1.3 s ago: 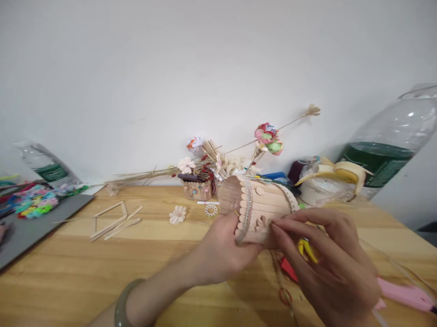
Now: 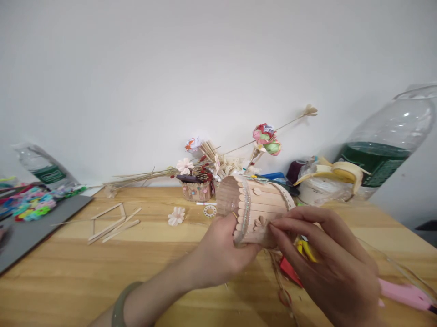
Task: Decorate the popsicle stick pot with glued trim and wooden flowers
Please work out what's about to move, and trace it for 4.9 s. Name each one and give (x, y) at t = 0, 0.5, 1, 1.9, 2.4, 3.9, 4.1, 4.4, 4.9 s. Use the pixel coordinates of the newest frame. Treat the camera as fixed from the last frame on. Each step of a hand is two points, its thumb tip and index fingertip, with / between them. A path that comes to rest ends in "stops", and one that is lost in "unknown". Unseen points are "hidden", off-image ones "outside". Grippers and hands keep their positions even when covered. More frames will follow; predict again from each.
popsicle stick pot with lace trim: (256, 211) (256, 210) (256, 212) (265, 228) (265, 229) (235, 194) (231, 191) stops
left hand: (262, 241)/(276, 224) (259, 243)/(272, 229) (260, 244)/(267, 223) (260, 264)/(269, 234) (259, 263)/(269, 236) (237, 211)/(232, 190) (233, 206)/(228, 187) (233, 204)/(228, 186) (231, 201)/(230, 184)
right hand: (277, 222)/(277, 222) (278, 225)/(277, 222) (283, 221)/(278, 219) (289, 239)/(277, 228) (292, 242)/(278, 230) (275, 246)/(265, 251) unknown

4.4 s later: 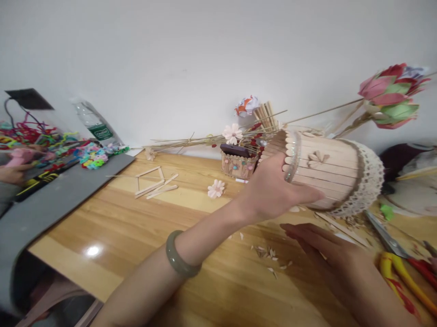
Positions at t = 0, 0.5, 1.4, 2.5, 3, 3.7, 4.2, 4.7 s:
popsicle stick pot with lace trim: (325, 173) (326, 168) (332, 168) (329, 168) (327, 166) (324, 168) (304, 195) (316, 205)
left hand: (335, 194)/(317, 166) (327, 189)/(323, 163) (327, 188)/(321, 165) (327, 186)/(322, 164) (326, 190)/(313, 166) (328, 192)/(317, 164) (315, 222)/(319, 201) (314, 234)/(354, 212)
right hand: (306, 241)/(282, 230) (275, 237)/(267, 242) (282, 225)/(280, 232) (278, 247)/(274, 253) (281, 242)/(282, 246) (299, 228)/(295, 234) (317, 271)/(311, 275) (361, 279)/(339, 270)

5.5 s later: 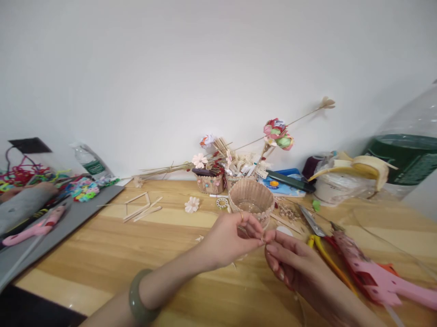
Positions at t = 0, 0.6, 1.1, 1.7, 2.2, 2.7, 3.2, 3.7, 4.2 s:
popsicle stick pot with lace trim: (251, 203) (251, 203) (251, 203) (251, 203) (251, 203) (251, 203) (252, 202) (264, 206) (272, 211)
small wooden petal piece: (264, 241) (260, 246) (258, 250) (254, 247) (262, 261) (274, 256) (273, 241) (272, 226) (271, 208)
left hand: (266, 244)/(260, 235) (264, 251)/(250, 228) (267, 260)/(248, 234) (246, 245)/(249, 247) (256, 262)/(260, 257) (272, 257)/(274, 264) (275, 221)/(275, 209) (265, 213)/(263, 198) (275, 221)/(268, 200)
right hand: (264, 244)/(265, 245) (266, 249)/(253, 244) (264, 252)/(257, 257) (258, 247)/(260, 261) (268, 261)/(267, 272) (282, 259)/(283, 272) (294, 244)/(282, 242) (294, 216)/(287, 210) (283, 208)/(275, 206)

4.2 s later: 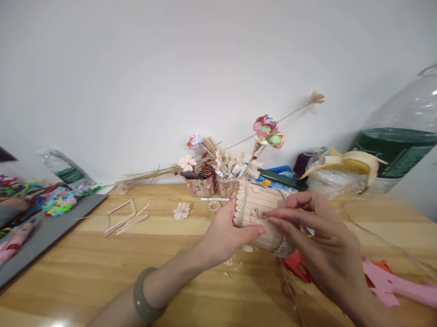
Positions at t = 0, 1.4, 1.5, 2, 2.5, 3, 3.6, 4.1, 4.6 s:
popsicle stick pot with lace trim: (265, 216) (265, 212) (265, 211) (266, 212) (267, 213) (266, 213) (263, 213) (259, 217) (241, 201)
left hand: (268, 230)/(260, 204) (268, 227)/(260, 201) (267, 226)/(260, 201) (265, 237)/(263, 206) (265, 243)/(264, 205) (258, 248)/(259, 202) (275, 242)/(265, 205) (263, 225)/(259, 204) (242, 212)/(235, 190)
right hand: (276, 214)/(268, 213) (282, 228)/(267, 224) (281, 228)/(267, 225) (283, 230)/(276, 217) (279, 234)/(263, 231) (284, 235)/(267, 226) (271, 222)/(262, 221) (279, 216)/(276, 226) (343, 238)/(331, 253)

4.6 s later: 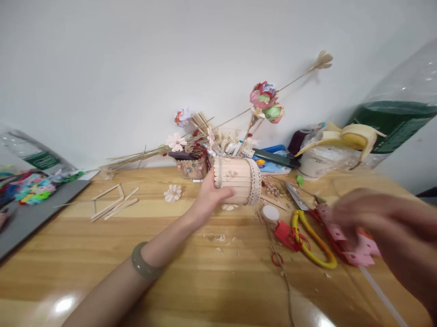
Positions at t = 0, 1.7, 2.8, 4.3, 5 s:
left hand: (236, 190)/(230, 168) (235, 196)/(238, 172) (235, 196)/(242, 172) (237, 196)/(243, 174) (236, 197)/(242, 176)

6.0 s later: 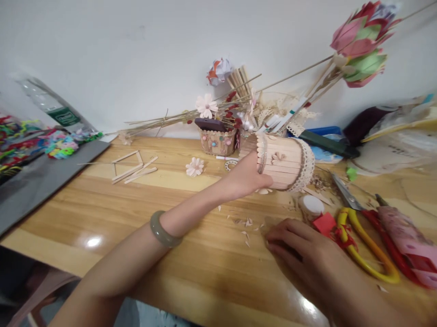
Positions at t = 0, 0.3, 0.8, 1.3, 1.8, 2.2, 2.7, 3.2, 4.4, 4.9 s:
small wooden petal piece: hidden hidden hidden hidden hidden hidden hidden hidden (304, 248) (324, 264)
left hand: (273, 180)/(287, 157) (277, 180)/(291, 156) (280, 181)/(287, 151) (275, 181)/(290, 155) (280, 182)/(287, 155) (279, 182)/(289, 157) (283, 182)/(292, 153) (279, 183)/(291, 154) (260, 181)/(245, 169) (333, 274)/(323, 264)
right hand: (276, 240)/(268, 247) (286, 234)/(275, 238) (298, 256)/(277, 240) (296, 271)/(273, 257) (295, 280)/(271, 265) (304, 278)/(269, 255) (290, 253)/(268, 234) (299, 237)/(279, 229) (328, 250)/(311, 251) (346, 266)/(325, 261)

